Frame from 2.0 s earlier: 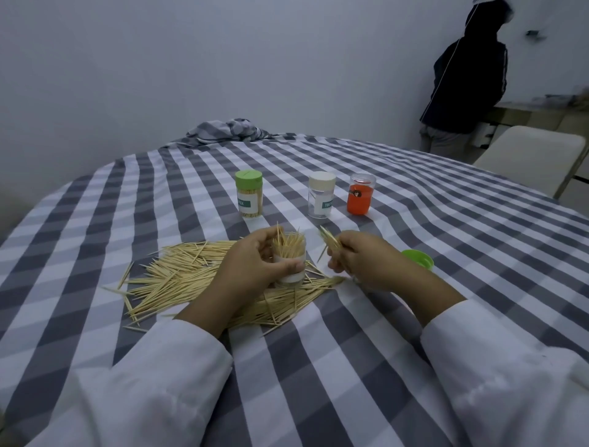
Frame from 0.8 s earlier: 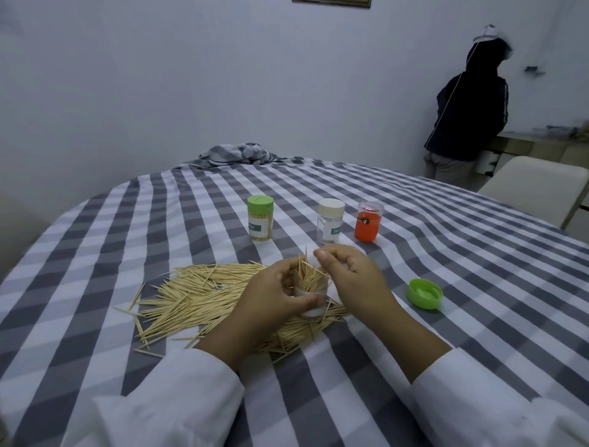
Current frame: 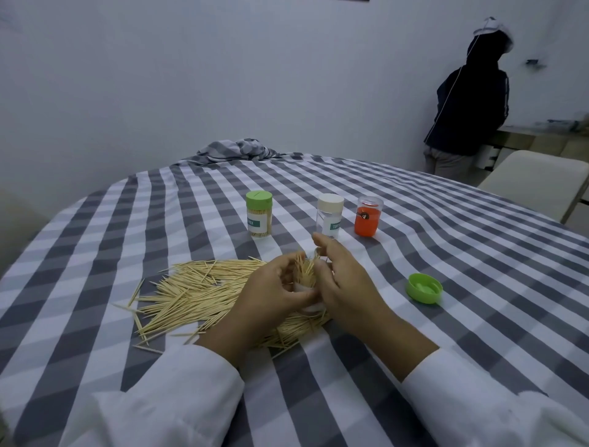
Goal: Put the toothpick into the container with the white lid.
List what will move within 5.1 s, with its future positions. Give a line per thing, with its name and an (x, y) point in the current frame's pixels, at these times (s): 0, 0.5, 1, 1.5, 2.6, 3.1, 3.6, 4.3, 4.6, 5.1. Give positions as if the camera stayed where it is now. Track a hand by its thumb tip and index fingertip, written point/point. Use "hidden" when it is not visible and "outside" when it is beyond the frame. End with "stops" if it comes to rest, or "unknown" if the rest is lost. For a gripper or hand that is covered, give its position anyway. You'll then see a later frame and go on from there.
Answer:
clear open toothpick container: (307, 288) (308, 288) (306, 284) (301, 281) (290, 275) (294, 277) (302, 280) (311, 286) (300, 278) (282, 268)
small bunch of toothpicks: hidden hidden hidden hidden (312, 311) (340, 293) (355, 252) (313, 270) hidden hidden
left hand: (320, 293)/(309, 251) (319, 296)/(294, 240) (318, 292)/(308, 251) (316, 291)/(296, 246) (304, 280)/(279, 240) (308, 282)/(284, 241) (314, 288)/(293, 246) (325, 296)/(307, 250) (314, 288)/(295, 245) (296, 273)/(272, 237)
right hand: (311, 254)/(309, 225) (312, 248)/(307, 222) (307, 258)/(297, 238) (332, 279)/(322, 255) (311, 312)/(303, 304) (348, 295)/(336, 292) (350, 254)/(338, 257) (323, 245)/(308, 236) (320, 248)/(306, 242) (284, 329)/(267, 287)

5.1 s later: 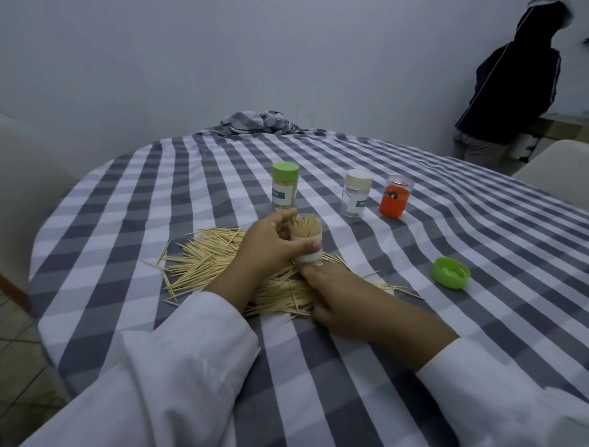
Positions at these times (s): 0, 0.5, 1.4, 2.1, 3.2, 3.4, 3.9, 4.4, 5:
clear open toothpick container: (306, 240) (310, 242) (334, 259) (338, 264) (333, 258) (333, 259) (329, 255) (319, 250) (312, 246)
small bunch of toothpicks: hidden (330, 281) (375, 215) (351, 229) hidden hidden hidden hidden hidden
left hand: (322, 246)/(297, 209) (324, 248)/(300, 210) (347, 274)/(330, 227) (351, 278)/(336, 229) (345, 268)/(332, 225) (346, 271)/(334, 226) (342, 267)/(325, 221) (332, 258)/(314, 216) (326, 253)/(304, 213)
right hand: (306, 299)/(290, 258) (333, 284)/(326, 272) (367, 209)/(354, 203) (366, 199)/(355, 198) (346, 221)/(335, 205) (346, 221)/(331, 216) (387, 275)/(374, 252) (377, 277)/(360, 256) (345, 283)/(330, 275)

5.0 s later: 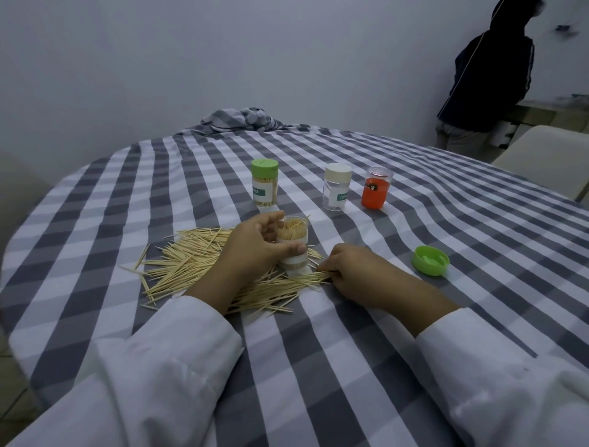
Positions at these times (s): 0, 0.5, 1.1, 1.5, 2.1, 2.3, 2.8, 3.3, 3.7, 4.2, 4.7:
clear open toothpick container: (293, 241) (288, 238) (290, 239) (310, 251) (315, 255) stops
small bunch of toothpicks: hidden hidden (318, 266) (364, 210) (332, 219) (325, 232) hidden hidden hidden hidden hidden
left hand: (306, 248)/(284, 209) (301, 245)/(278, 207) (303, 245)/(281, 207) (321, 259)/(304, 216) (326, 265)/(312, 220) (330, 268)/(313, 222) (328, 267)/(313, 220) (328, 264)/(312, 219) (329, 263)/(312, 217) (323, 262)/(312, 219) (326, 264)/(316, 223)
right hand: (327, 277)/(314, 270) (266, 299)/(268, 272) (336, 279)/(327, 271) (358, 201)/(346, 201) (327, 211)/(314, 204) (338, 206)/(327, 201) (326, 213)/(321, 199) (326, 220)/(320, 192) (324, 253)/(321, 242) (315, 221)/(311, 200) (313, 227)/(310, 210)

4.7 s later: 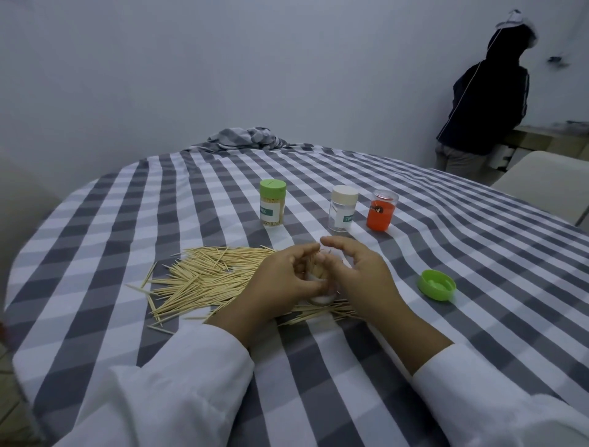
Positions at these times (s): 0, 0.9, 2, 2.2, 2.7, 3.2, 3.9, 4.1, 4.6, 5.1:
clear open toothpick container: (320, 278) (306, 267) (296, 260) (296, 260) (296, 261) (302, 264) (324, 280) stops
small bunch of toothpicks: hidden hidden hidden hidden hidden (338, 280) (356, 232) (331, 255) hidden hidden
left hand: (334, 287)/(323, 245) (319, 274)/(300, 233) (309, 266)/(288, 226) (310, 267)/(287, 227) (309, 268)/(287, 228) (315, 272)/(296, 232) (337, 295)/(321, 246) (336, 294)/(321, 246) stops
right hand: (322, 250)/(318, 232) (365, 308)/(346, 294) (285, 314)/(280, 294) (287, 304)/(269, 293) (291, 310)/(283, 294) (344, 292)/(333, 289) (352, 225)/(338, 225) (339, 232)/(325, 227) (343, 235)/(327, 228) (329, 246)/(321, 224)

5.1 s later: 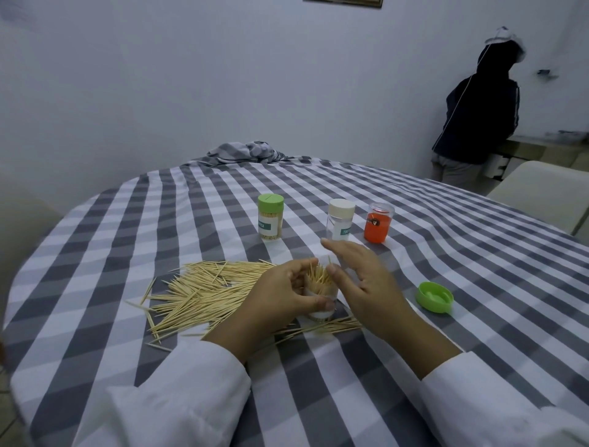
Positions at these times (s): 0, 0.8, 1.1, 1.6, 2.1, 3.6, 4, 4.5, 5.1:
small bunch of toothpicks: hidden hidden hidden (286, 276) (285, 258) hidden hidden hidden hidden
left hand: (333, 304)/(320, 258) (328, 302)/(321, 261) (301, 294)/(297, 244) (277, 280)/(285, 265) (277, 259)/(280, 263) (324, 306)/(328, 266) (339, 297)/(323, 261) (333, 299)/(324, 262) (333, 298)/(323, 262)
right hand: (326, 260)/(318, 239) (323, 266)/(311, 260) (308, 292)/(318, 248) (309, 292)/(319, 249) (308, 292)/(316, 248) (313, 282)/(305, 275) (335, 256)/(327, 236) (329, 262)/(311, 255) (324, 268)/(307, 263)

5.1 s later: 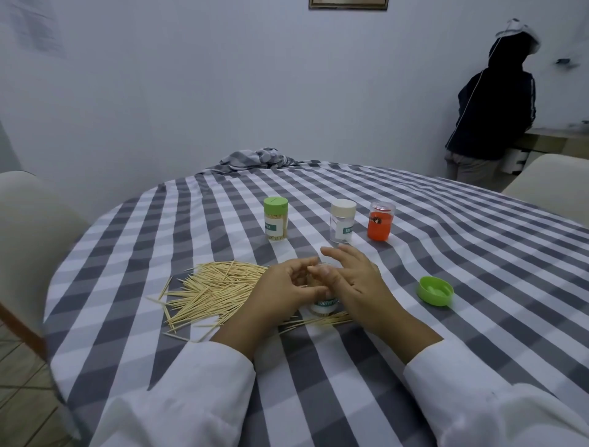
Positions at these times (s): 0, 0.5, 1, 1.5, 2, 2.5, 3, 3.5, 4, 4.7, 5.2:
small bunch of toothpicks: hidden hidden hidden hidden (297, 278) (290, 255) (297, 236) (325, 265) hidden hidden hidden
left hand: (331, 291)/(323, 259) (331, 291)/(320, 256) (293, 291)/(297, 251) (282, 279)/(298, 259) (289, 282)/(300, 270) (289, 257)/(292, 256) (293, 220)/(305, 225) (316, 244)/(330, 239) (307, 253)/(303, 239) (313, 254)/(308, 243) (321, 260)/(326, 256)
right hand: (321, 263)/(308, 259) (328, 261)/(314, 249) (313, 286)/(320, 250) (315, 286)/(322, 250) (315, 286)/(322, 250) (321, 284)/(326, 251) (318, 283)/(324, 251) (319, 283)/(323, 252) (317, 284)/(324, 250) (313, 289)/(320, 255) (313, 288)/(314, 255)

